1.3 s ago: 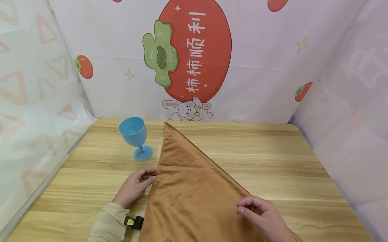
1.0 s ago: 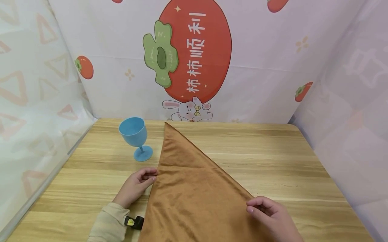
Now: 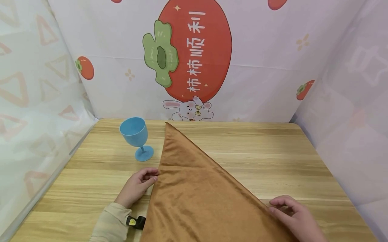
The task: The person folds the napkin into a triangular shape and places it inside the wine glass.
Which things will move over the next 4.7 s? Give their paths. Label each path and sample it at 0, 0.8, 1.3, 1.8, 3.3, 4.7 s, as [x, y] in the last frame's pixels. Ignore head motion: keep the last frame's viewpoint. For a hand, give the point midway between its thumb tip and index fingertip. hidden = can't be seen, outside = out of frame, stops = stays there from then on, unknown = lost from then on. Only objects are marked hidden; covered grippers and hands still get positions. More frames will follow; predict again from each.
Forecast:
brown cloth napkin: [197, 200] [197, 200] [198, 200] [200, 198] [208, 189] [218, 178]
right hand: [270, 208] [269, 214] [271, 214] [273, 210] [273, 177] [265, 154]

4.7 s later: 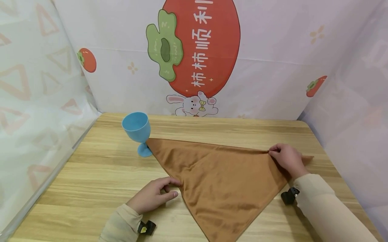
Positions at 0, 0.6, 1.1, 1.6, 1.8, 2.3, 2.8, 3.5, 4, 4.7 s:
right hand: [271, 153] [269, 145] [270, 145] [279, 147] [287, 147] [295, 150] [300, 152] [305, 154] [304, 153] [307, 151]

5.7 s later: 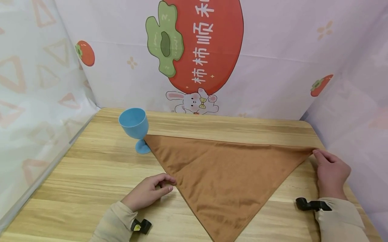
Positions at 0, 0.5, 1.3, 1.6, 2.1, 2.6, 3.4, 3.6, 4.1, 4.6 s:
brown cloth napkin: [225, 171] [225, 171] [225, 172] [225, 172] [226, 172] [226, 172] [222, 166] [222, 165] [223, 160] [221, 154]
left hand: [174, 187] [174, 187] [174, 186] [174, 186] [174, 186] [174, 186] [174, 183] [175, 182] [174, 175] [174, 169]
right hand: [316, 150] [317, 148] [311, 150] [312, 150] [315, 149] [304, 156] [295, 154] [293, 153] [290, 147] [287, 141]

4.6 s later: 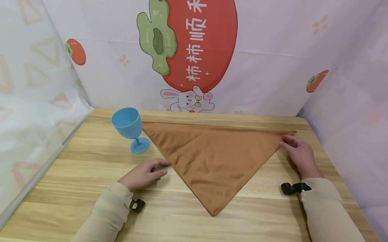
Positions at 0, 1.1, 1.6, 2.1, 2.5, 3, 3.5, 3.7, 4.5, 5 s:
left hand: [169, 169] [178, 168] [185, 172] [188, 174] [190, 176] [196, 182] [202, 189] [204, 190] [206, 192] [207, 192]
right hand: [283, 138] [285, 143] [269, 154] [260, 161] [251, 167] [242, 174] [227, 188] [222, 193] [211, 209] [212, 207]

